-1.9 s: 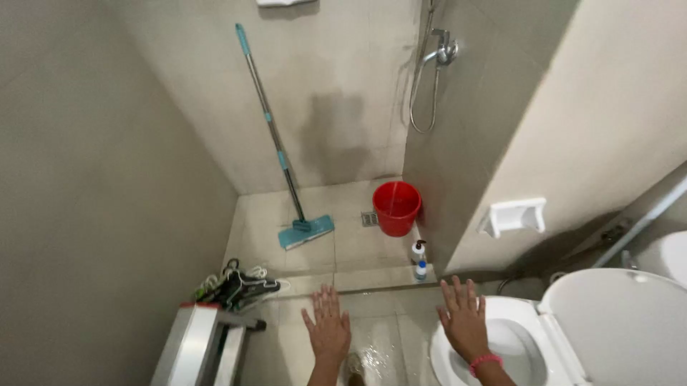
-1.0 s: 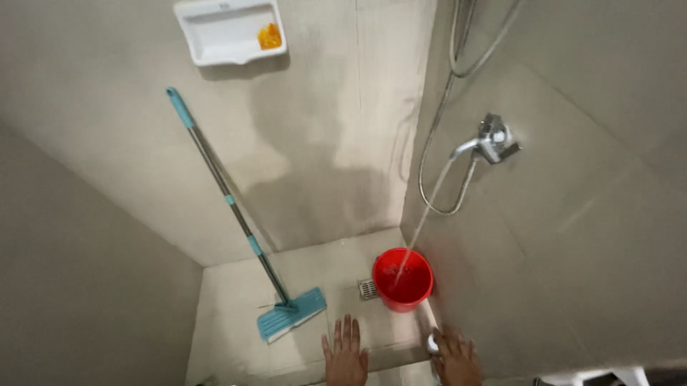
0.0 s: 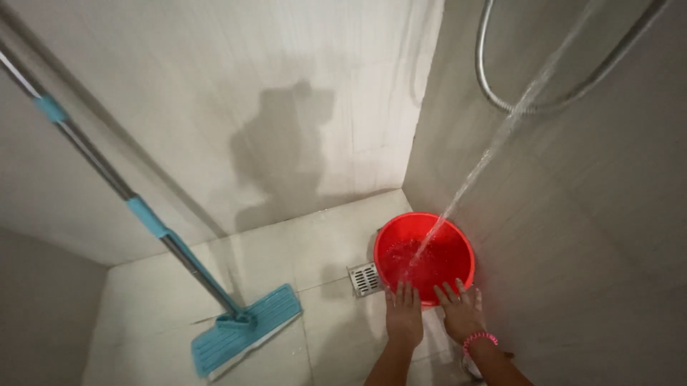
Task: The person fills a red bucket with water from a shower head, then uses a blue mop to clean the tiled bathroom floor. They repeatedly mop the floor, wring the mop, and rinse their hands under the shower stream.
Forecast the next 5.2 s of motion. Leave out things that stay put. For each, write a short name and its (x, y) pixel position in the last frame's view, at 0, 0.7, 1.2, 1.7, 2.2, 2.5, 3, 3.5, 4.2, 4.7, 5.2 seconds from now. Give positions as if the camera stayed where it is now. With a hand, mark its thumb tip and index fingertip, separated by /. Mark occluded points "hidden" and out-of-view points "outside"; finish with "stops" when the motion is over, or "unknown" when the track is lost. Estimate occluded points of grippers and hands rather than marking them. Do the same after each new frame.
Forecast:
red plastic bucket: (424, 258) (420, 306) (419, 348) (407, 319) (404, 310) (401, 296) (395, 272) (426, 259) (435, 265) stops
left hand: (418, 311)/(414, 286) (429, 335)/(429, 320) (415, 319)/(398, 321) (401, 281)/(390, 277) (385, 264)/(377, 266) (355, 259)/(351, 268) (338, 247)/(338, 259) (448, 270)/(448, 268) (461, 207)/(464, 207) (465, 189)/(467, 187) (82, 231)/(5, 246)
right hand: (447, 314)/(438, 287) (446, 320)/(438, 317) (430, 303)/(433, 279) (444, 299)/(441, 305) (387, 267)/(390, 249) (359, 268)/(354, 248) (346, 263)/(338, 244) (458, 258)/(468, 233) (478, 190)/(477, 184) (497, 165)/(492, 167) (211, 181)/(224, 137)

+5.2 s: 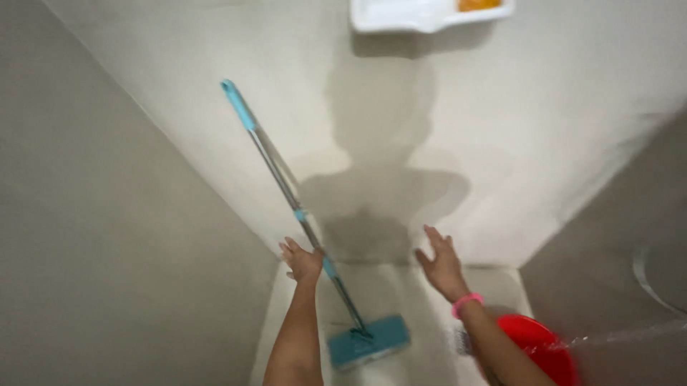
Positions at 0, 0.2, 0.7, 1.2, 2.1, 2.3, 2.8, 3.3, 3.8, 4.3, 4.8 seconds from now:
blue flat mop with metal handle: (318, 247) (326, 245) (341, 245) (353, 265) (346, 346) (330, 360) (355, 367) (401, 385) (327, 360) (445, 383) outside
left hand: (320, 244)/(285, 239) (316, 227)/(287, 216) (322, 199)/(325, 198) (349, 257)/(350, 257) (389, 361)/(377, 360) (382, 373)/(367, 381) (402, 377)/outside outside outside outside outside
right hand: (415, 250)/(425, 226) (346, 228)/(357, 203) (305, 195)/(311, 168) (288, 184)/(301, 198) (416, 355)/(423, 371) outside outside outside outside outside outside

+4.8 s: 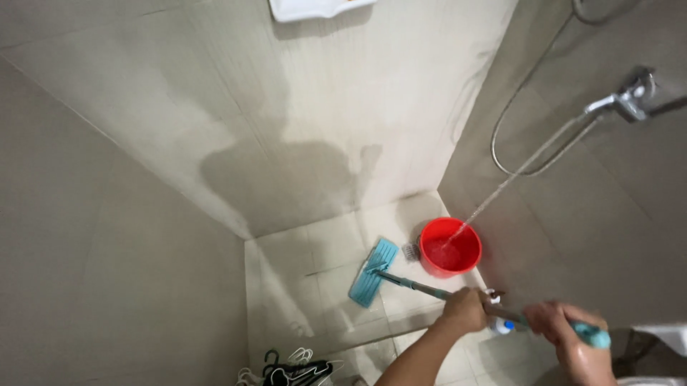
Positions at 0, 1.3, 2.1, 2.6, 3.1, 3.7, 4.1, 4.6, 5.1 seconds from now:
blue flat mop with metal handle: (440, 294) (467, 301) (444, 307) (342, 301) (298, 291) (392, 279) (350, 298) (287, 303) (369, 271)
left hand: (497, 310)/(488, 308) (517, 308)/(503, 323) (495, 335)/(484, 325) (386, 316)/(380, 319) (336, 292)/(330, 303) (431, 279)/(424, 290) (394, 309)/(385, 311) (317, 318)/(309, 313) (393, 275)/(383, 269)
right hand: (546, 309)/(538, 321) (508, 343)/(524, 353) (552, 310)/(543, 330) (408, 299)/(416, 317) (339, 311)/(353, 316) (461, 293)/(461, 303) (410, 331)/(418, 336) (320, 382)/(326, 374) (418, 310)/(431, 315)

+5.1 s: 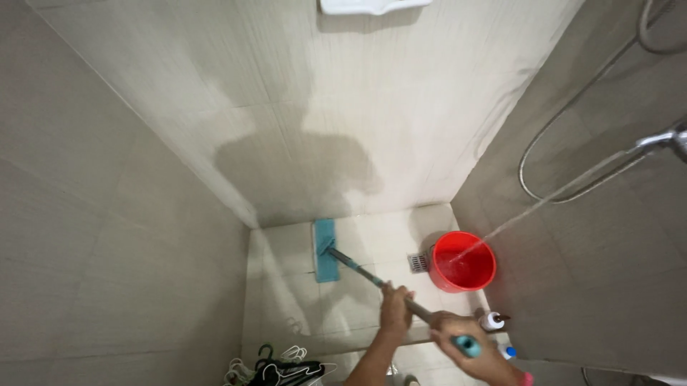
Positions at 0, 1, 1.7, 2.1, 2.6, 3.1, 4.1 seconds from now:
blue flat mop with metal handle: (380, 283) (460, 329) (466, 360) (446, 329) (376, 320) (308, 320) (452, 321)
left hand: (401, 289)/(391, 281) (513, 352)/(494, 356) outside (495, 358)/(477, 362) (415, 319)/(405, 334) (331, 333)/(324, 335) (493, 351)/(481, 350)
right hand: (432, 336)/(445, 343) (538, 369)/outside outside outside (425, 361)/(437, 380) outside (506, 370)/(500, 375)

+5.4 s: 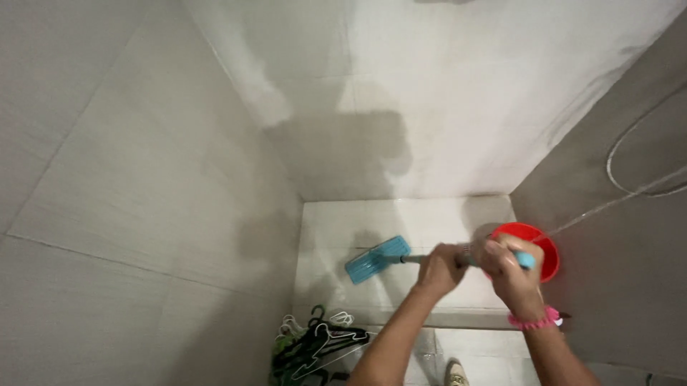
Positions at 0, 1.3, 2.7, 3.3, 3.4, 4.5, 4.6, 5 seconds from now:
blue flat mop with metal handle: (424, 258) (418, 327) outside outside outside (426, 295) (453, 281) (544, 244)
left hand: (467, 262)/(465, 260) (461, 324)/(449, 332) outside outside outside (443, 298)/(426, 309) (470, 286)/(456, 298) (566, 268)/(547, 274)
right hand: (493, 248)/(508, 268) (485, 350)/(499, 370) outside outside outside (436, 370)/(449, 372) (472, 345)/(485, 350) (572, 299)/(583, 308)

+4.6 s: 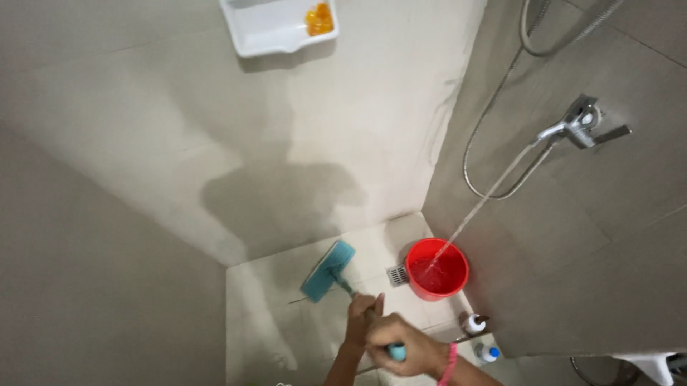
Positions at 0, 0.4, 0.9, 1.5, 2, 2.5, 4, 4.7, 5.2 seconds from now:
blue flat mop with metal handle: (355, 297) (428, 235) (440, 251) (421, 289) (414, 325) (366, 331) (412, 298) (405, 335) (353, 332)
left hand: (382, 295)/(372, 312) (457, 250)/(444, 261) (474, 270)/(461, 280) (456, 309)/(440, 316) (463, 338)/(451, 345) (412, 329)/(407, 336) (437, 288)/(435, 284) (433, 322)/(432, 316) (368, 292)/(360, 282)
right hand: (372, 356)/(385, 356) (455, 277)/(465, 282) (490, 290)/(482, 292) (461, 323)/(461, 338) (489, 368)/(482, 371) (438, 355)/(446, 371) (409, 300)/(419, 311) (414, 336)/(423, 357) (311, 331)/(328, 332)

